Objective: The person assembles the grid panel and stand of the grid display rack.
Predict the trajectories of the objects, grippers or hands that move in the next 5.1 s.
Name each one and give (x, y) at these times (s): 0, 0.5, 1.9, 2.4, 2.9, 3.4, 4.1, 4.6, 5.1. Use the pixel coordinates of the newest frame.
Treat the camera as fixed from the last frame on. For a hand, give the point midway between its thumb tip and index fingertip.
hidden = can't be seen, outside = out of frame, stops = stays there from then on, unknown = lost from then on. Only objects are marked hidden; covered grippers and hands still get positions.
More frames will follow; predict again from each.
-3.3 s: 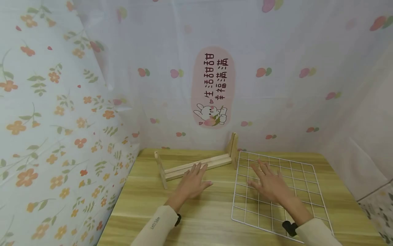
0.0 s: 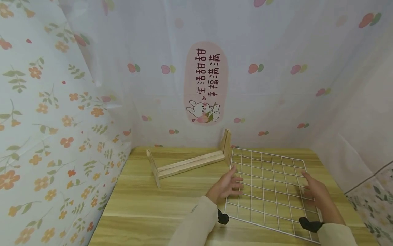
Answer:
white wire grid panel: (268, 189) (268, 189) (268, 188) (270, 187) (271, 185) (272, 183) (274, 178) (275, 172) (276, 170)

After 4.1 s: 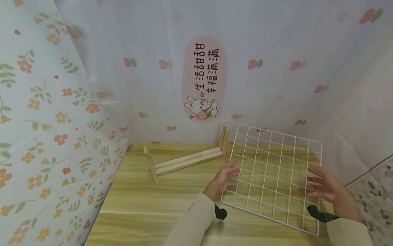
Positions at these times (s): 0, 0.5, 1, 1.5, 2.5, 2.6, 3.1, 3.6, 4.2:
white wire grid panel: (272, 176) (274, 169) (275, 167) (277, 165) (279, 156) (279, 156) (279, 154) stops
right hand: (313, 168) (313, 167) (315, 167) (317, 166) (316, 161) stops

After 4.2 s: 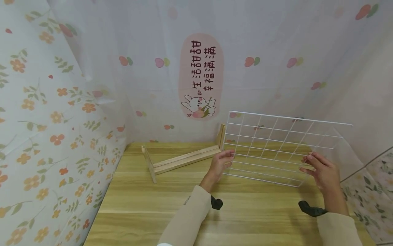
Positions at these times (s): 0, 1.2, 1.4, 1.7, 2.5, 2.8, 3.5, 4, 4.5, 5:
white wire grid panel: (274, 150) (273, 150) (273, 150) (273, 151) (272, 150) (272, 151) (267, 146) (261, 143) (257, 138) (252, 135)
left hand: (237, 155) (227, 157) (222, 156) (214, 154) (185, 145) (174, 143) (157, 142) (151, 143) (146, 147) (146, 150)
right hand: (311, 157) (312, 156) (312, 156) (312, 156) (311, 157) (312, 156) (307, 151) (301, 146) (298, 142) (293, 138)

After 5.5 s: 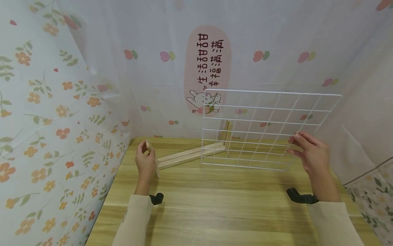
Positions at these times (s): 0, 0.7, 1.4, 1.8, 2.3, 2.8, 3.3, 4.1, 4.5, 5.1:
white wire grid panel: (256, 133) (250, 128) (249, 124) (247, 119) (241, 114) (236, 111) (233, 107) (230, 103) (229, 102) (227, 100)
wooden rack stand: (191, 155) (196, 155) (201, 156) (206, 157) (209, 158) (212, 158) (215, 158) stops
left hand: (151, 145) (156, 143) (162, 141) (167, 140) (171, 139) (173, 139) (176, 139) (177, 138) (176, 135) (172, 105)
right hand: (298, 135) (292, 130) (291, 125) (290, 120) (284, 115) (280, 110) (278, 106) (274, 103) (273, 101) (272, 98)

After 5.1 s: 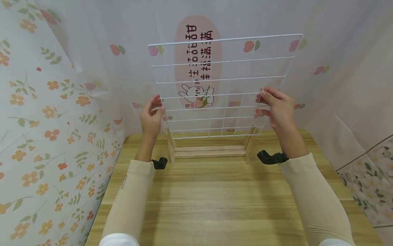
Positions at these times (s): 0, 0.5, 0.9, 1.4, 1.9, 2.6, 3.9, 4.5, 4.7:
white wire grid panel: (219, 94) (216, 90) (215, 87) (213, 86) (215, 86) (215, 88) (213, 94) (213, 96) (214, 97)
left hand: (163, 101) (156, 85) (151, 77) (150, 74) (152, 74) (154, 76) (155, 81) (156, 84) (157, 85)
right hand: (263, 89) (261, 86) (260, 83) (258, 82) (260, 82) (259, 85) (261, 90) (277, 83) (279, 78)

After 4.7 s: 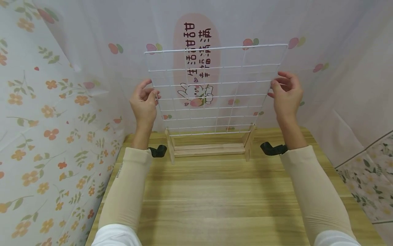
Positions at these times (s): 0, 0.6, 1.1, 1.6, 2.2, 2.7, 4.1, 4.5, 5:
white wire grid panel: (212, 96) (212, 98) (211, 99) (211, 102) (212, 104) (212, 106) (212, 111) stops
left hand: (155, 84) (155, 87) (154, 89) (156, 91) (159, 93) (160, 95) (163, 101) (164, 102) (164, 104)
right hand: (277, 76) (274, 75) (273, 75) (272, 79) (270, 84) (270, 87) (268, 93) (267, 95) (267, 97)

